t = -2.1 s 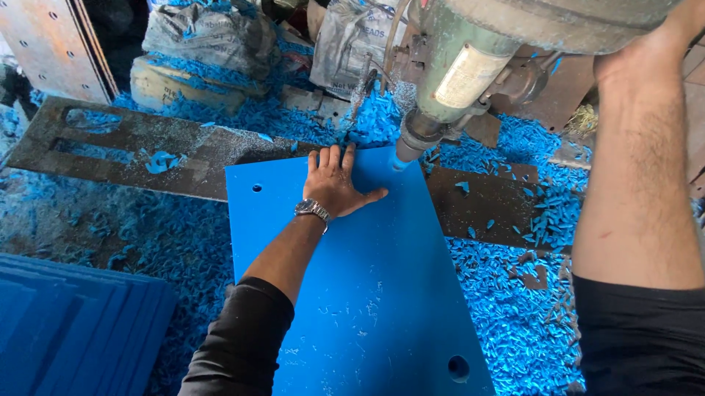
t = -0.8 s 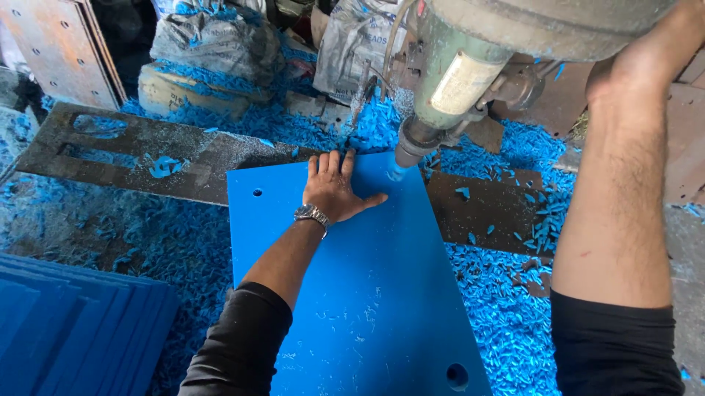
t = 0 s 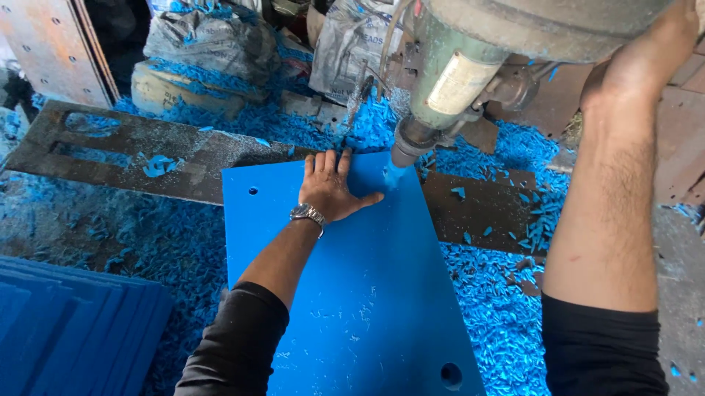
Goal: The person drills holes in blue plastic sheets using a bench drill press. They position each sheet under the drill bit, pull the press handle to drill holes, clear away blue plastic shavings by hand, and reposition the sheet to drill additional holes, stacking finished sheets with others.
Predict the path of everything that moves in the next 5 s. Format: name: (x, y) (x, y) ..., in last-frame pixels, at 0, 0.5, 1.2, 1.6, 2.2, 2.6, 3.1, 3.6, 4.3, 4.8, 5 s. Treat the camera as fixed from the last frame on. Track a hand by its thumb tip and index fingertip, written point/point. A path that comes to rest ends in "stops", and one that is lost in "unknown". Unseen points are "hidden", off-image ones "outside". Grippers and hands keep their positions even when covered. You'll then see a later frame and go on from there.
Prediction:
right hand: outside (675, 2)/outside outside (677, 5)/(650, 33) outside/(654, 19) (686, 12)/(647, 18) (681, 21)/(646, 32) (686, 27)/(650, 35) (684, 44)/(647, 56) (680, 58)/(644, 58) (682, 62)/(641, 67)

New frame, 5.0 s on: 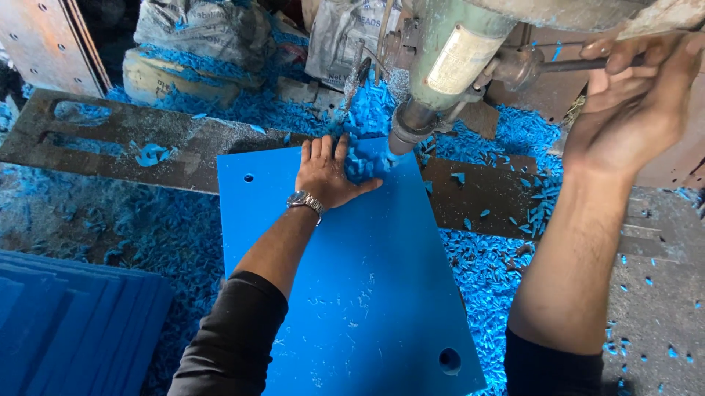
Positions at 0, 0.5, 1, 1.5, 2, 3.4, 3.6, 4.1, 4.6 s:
right hand: (699, 49)/(655, 55) (692, 66)/(650, 64) (684, 73)/(642, 80) (685, 75)/(644, 76) (682, 87)/(635, 97) (659, 109)/(612, 120) (660, 108)/(616, 132) (647, 121)/(606, 142) (633, 130)/(601, 150)

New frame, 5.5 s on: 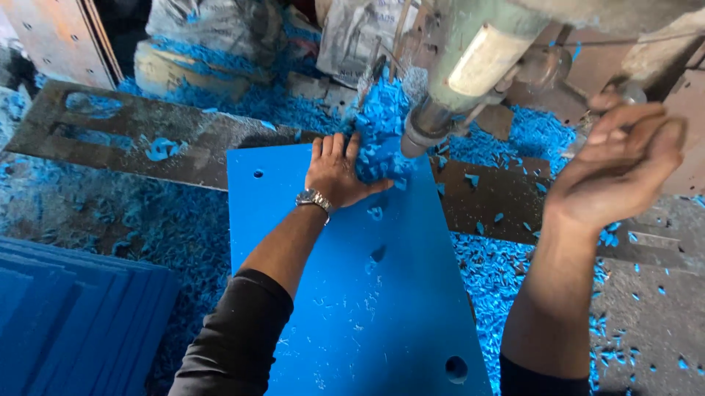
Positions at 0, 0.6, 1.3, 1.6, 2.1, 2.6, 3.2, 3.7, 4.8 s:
blue plastic sheet with corner holes: (346, 284) (350, 285) (346, 326) (343, 330) (342, 331) (340, 329) (343, 327) (343, 328) (344, 322)
left hand: (391, 187)/(354, 136) (393, 187)/(358, 136) (394, 233)/(364, 173) (395, 239)/(365, 179) (396, 237)/(365, 179) (396, 241)/(366, 180) (398, 245)/(368, 181) stops
right hand: (675, 141)/(638, 157) (648, 4)/outside (416, 204)/(420, 187) (404, 204)/(408, 200) (400, 197)/(408, 193) (399, 213)/(400, 208) (453, 248)/(453, 236) (452, 216)/(455, 216) (437, 182)/(444, 185)

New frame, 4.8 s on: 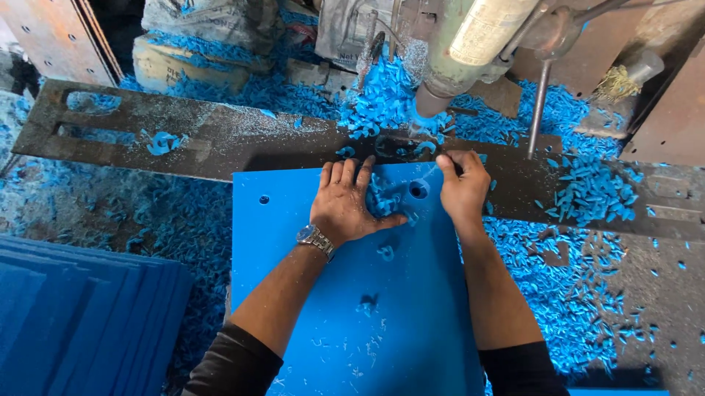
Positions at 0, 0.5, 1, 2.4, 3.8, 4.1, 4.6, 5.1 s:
blue plastic sheet with corner holes: (350, 299) (350, 304) (358, 270) (320, 309) (337, 247) (340, 243) (338, 248) (337, 251)
curled blue plastic shaving: (430, 173) (383, 332) (213, 206) (213, 206) hidden hidden hidden hidden
left hand: (405, 222)/(371, 159) (404, 212)/(365, 158) (488, 385)/(497, 377) (166, 335)/(127, 310) (289, 200)/(264, 167) (378, 161)/(345, 121) (383, 167)/(345, 121) (383, 168)/(345, 123)
right hand: (439, 157)/(446, 161) (415, 307)/(409, 297) (495, 299)/(494, 284) (461, 361)/(463, 339) (444, 323)/(463, 281) (457, 320)/(471, 279) outside (624, 156)/(627, 133)

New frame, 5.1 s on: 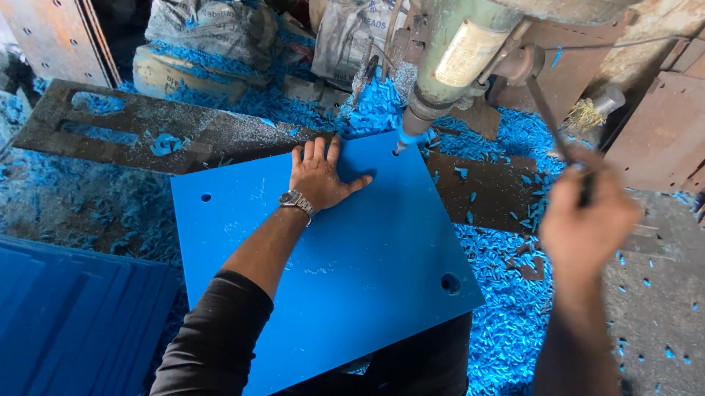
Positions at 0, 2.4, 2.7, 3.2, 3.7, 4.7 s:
left hand: (369, 179)/(335, 136) (378, 186)/(336, 138) stops
right hand: (574, 168)/(576, 149) outside outside outside outside outside

